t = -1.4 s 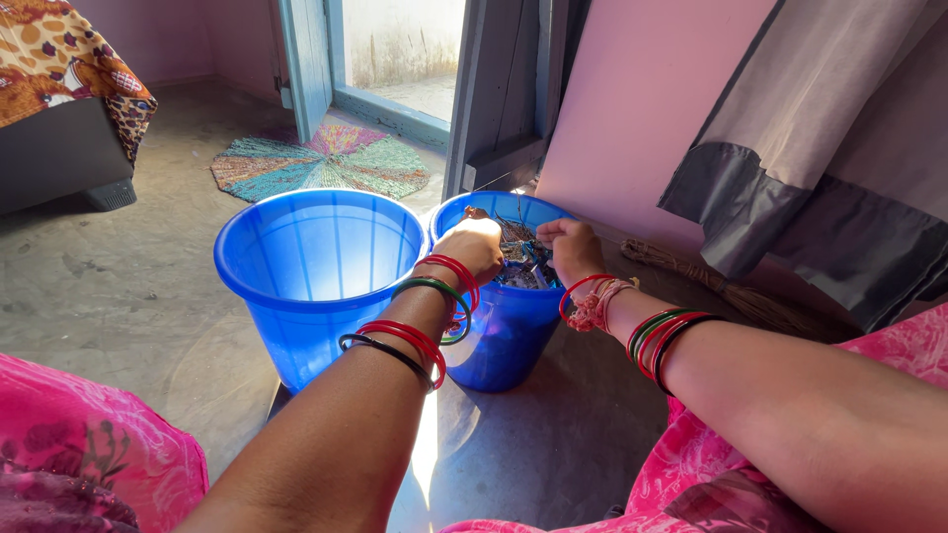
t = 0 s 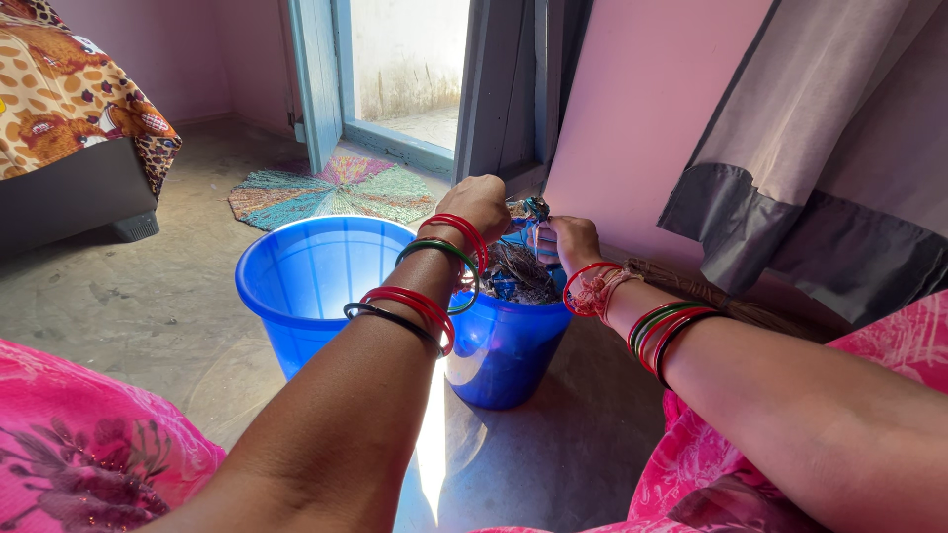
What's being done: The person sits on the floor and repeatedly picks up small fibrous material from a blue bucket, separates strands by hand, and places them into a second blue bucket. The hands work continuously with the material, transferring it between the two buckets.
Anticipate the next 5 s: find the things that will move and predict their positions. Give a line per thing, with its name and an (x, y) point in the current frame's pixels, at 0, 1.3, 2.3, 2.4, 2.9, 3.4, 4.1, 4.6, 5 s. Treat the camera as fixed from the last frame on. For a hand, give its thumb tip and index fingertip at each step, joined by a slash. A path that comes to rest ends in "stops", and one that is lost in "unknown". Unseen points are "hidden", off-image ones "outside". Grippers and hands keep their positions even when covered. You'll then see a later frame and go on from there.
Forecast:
shiny crumpled wrapper: (530, 212) (511, 180) (471, 180) (465, 177) (431, 197) (399, 215) (374, 256) hidden hidden
left hand: (488, 214)/(492, 217) (464, 181)/(470, 182) (433, 188)/(432, 189) (426, 185)/(426, 185) (392, 198)/(390, 203) (367, 220)/(360, 228) (349, 262)/(346, 270) (372, 295)/(376, 298) (406, 292)/(408, 291)
right hand: (550, 218)/(540, 223) (523, 192)/(504, 200) (488, 209)/(468, 218) (485, 209)/(464, 220) (454, 222)/(442, 230) (434, 226)/(423, 234) (437, 228)/(425, 234) (438, 228)/(426, 234) (448, 220)/(430, 223)

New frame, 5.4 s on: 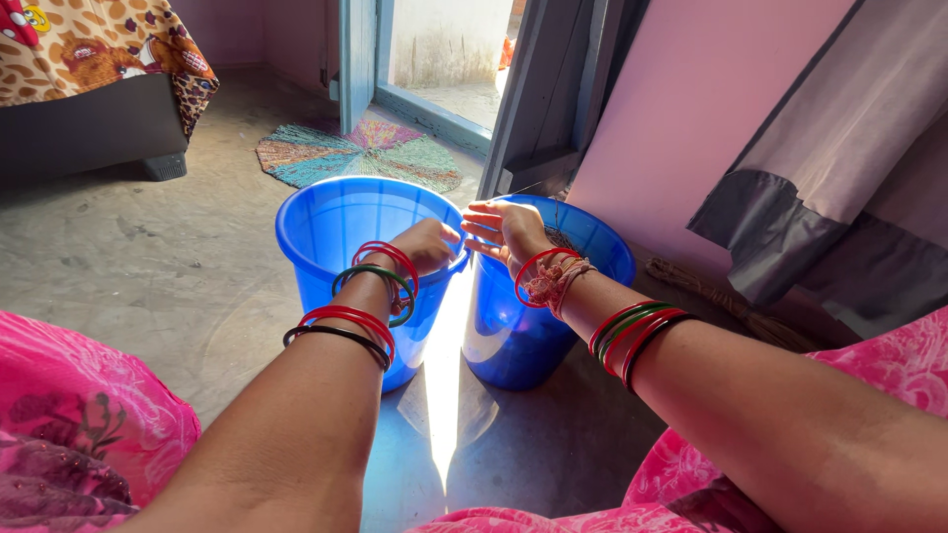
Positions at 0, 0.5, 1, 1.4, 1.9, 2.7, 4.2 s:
left hand: (452, 258)/(458, 239) (448, 260)/(446, 254) (412, 223)/(419, 231) (381, 208)/(391, 213) (337, 202)/(349, 208) (339, 207)/(346, 209) (465, 250)/(456, 249)

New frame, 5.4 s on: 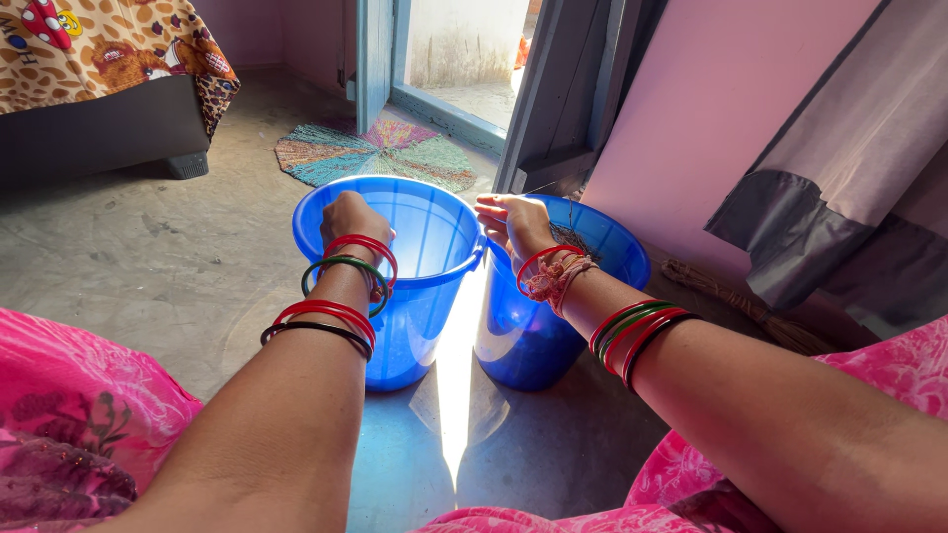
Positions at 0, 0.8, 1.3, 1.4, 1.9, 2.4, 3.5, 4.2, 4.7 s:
left hand: (396, 228)/(383, 231) (409, 232)/(418, 225) (444, 215)/(435, 212) (451, 211)/(440, 201) (490, 213)/(493, 215) (529, 231)/(535, 224) (561, 252)/(545, 254) stops
right hand: (504, 202)/(483, 199) (449, 214)/(446, 210) (450, 212)/(457, 201) (461, 214)/(464, 219) (498, 218)/(501, 216) (539, 236)/(535, 236) (575, 268)/(573, 269) (581, 266)/(583, 256) (585, 248)/(578, 243)

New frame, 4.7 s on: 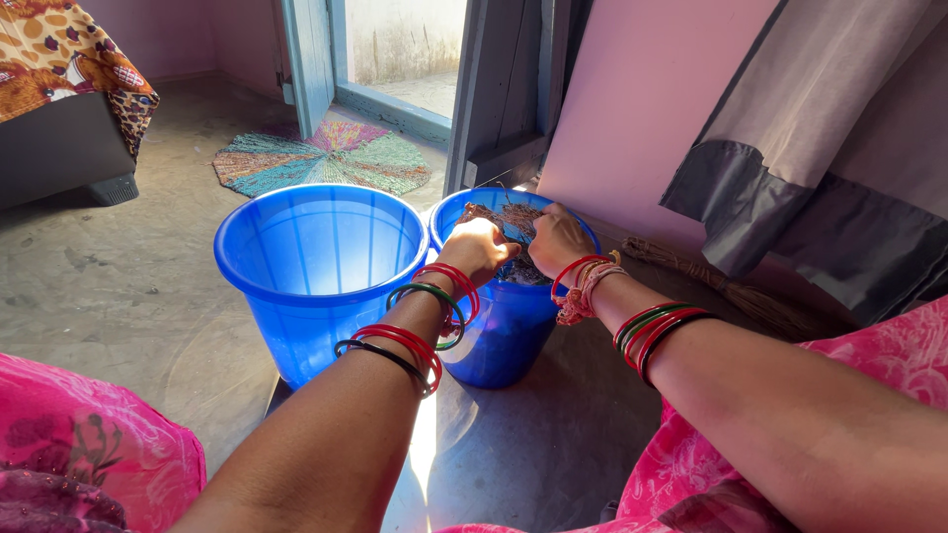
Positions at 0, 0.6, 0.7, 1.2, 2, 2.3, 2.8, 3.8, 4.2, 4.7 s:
clump of dry brown fibres: (515, 218) (498, 193) (492, 188) (462, 188) (458, 194) (460, 194) (465, 198) (473, 201) (475, 192) (470, 181)
left hand: (520, 249)/(498, 250) (512, 225)/(496, 229) (510, 218)/(495, 230) (491, 181)/(485, 203) (481, 190)/(480, 190) (479, 195)/(478, 193) (475, 199)/(479, 200) (482, 204)/(482, 205) (484, 199)/(486, 200) (476, 190)/(478, 192)
right hand: (542, 239)/(535, 234) (536, 216)/(524, 199) (533, 214)/(521, 197) (511, 204)/(496, 191) (502, 212)/(490, 201) (501, 211)/(493, 201) (507, 201)/(510, 181) (510, 193)/(499, 203) (514, 190)/(501, 200) (509, 180)/(497, 191)

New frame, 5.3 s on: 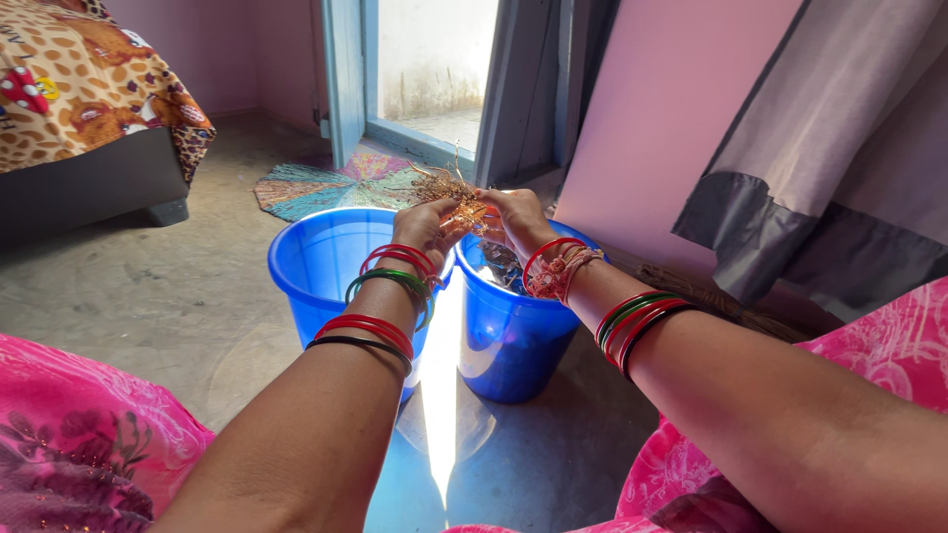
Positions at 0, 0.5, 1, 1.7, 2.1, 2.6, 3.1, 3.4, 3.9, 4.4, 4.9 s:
clump of dry brown fibres: (449, 197) (410, 202) (393, 222) (376, 239) hidden hidden hidden hidden hidden (388, 281) (388, 281)
left hand: (453, 198)/(456, 201) (415, 203)/(419, 209) (399, 222)/(394, 225) (395, 234)/(384, 242) (392, 234)/(379, 248) (402, 238)/(391, 246) (411, 238)/(397, 246) (427, 227)/(414, 237) (458, 223)/(450, 232) (503, 234)/(499, 233) (528, 250)/(522, 254)
right hand: (480, 189)/(473, 199) (441, 195)/(436, 206) (434, 211)/(434, 214) (431, 229)/(425, 223) (426, 229)/(421, 227) (422, 246)/(411, 240) (419, 236)/(410, 231) (424, 223)/(417, 224) (469, 216)/(456, 217) (505, 228)/(494, 228) (534, 249)/(530, 242)

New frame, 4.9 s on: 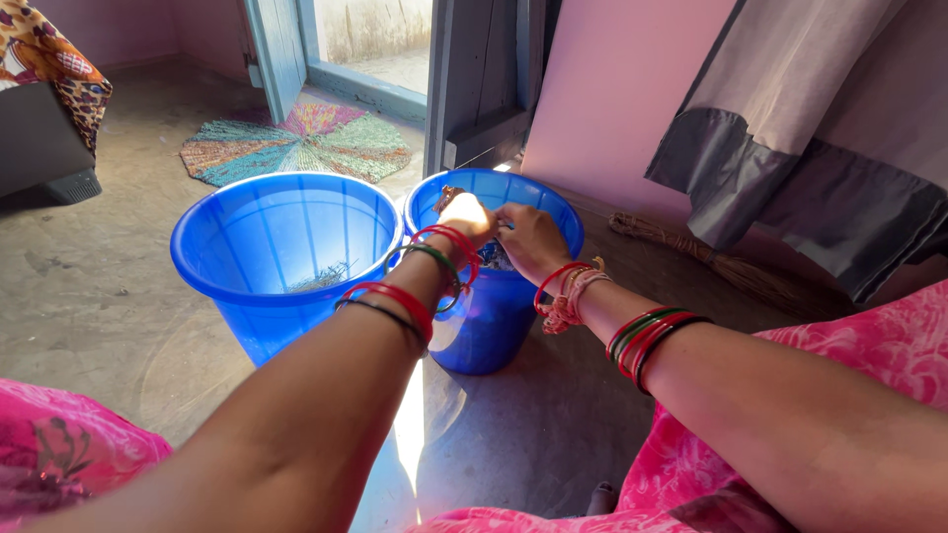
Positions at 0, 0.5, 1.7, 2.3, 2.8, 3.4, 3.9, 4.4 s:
flat brown bark-like piece: (449, 197) (449, 197) (449, 197) (456, 199) (466, 205) (498, 219) (482, 228) (470, 233)
left hand: (493, 220)/(487, 226) (482, 228)/(483, 224) (470, 244)/(468, 241) (492, 244)/(484, 238) (495, 246)/(479, 244) (509, 229)/(474, 226) (488, 213)/(463, 218) (454, 201)/(460, 217)
right hand: (496, 222)/(491, 213) (534, 225)/(527, 186) (541, 214)/(534, 174) (538, 214)/(532, 179) (540, 215)/(535, 181) (562, 204)/(562, 189) (565, 207)/(555, 208) (540, 204)/(519, 212)

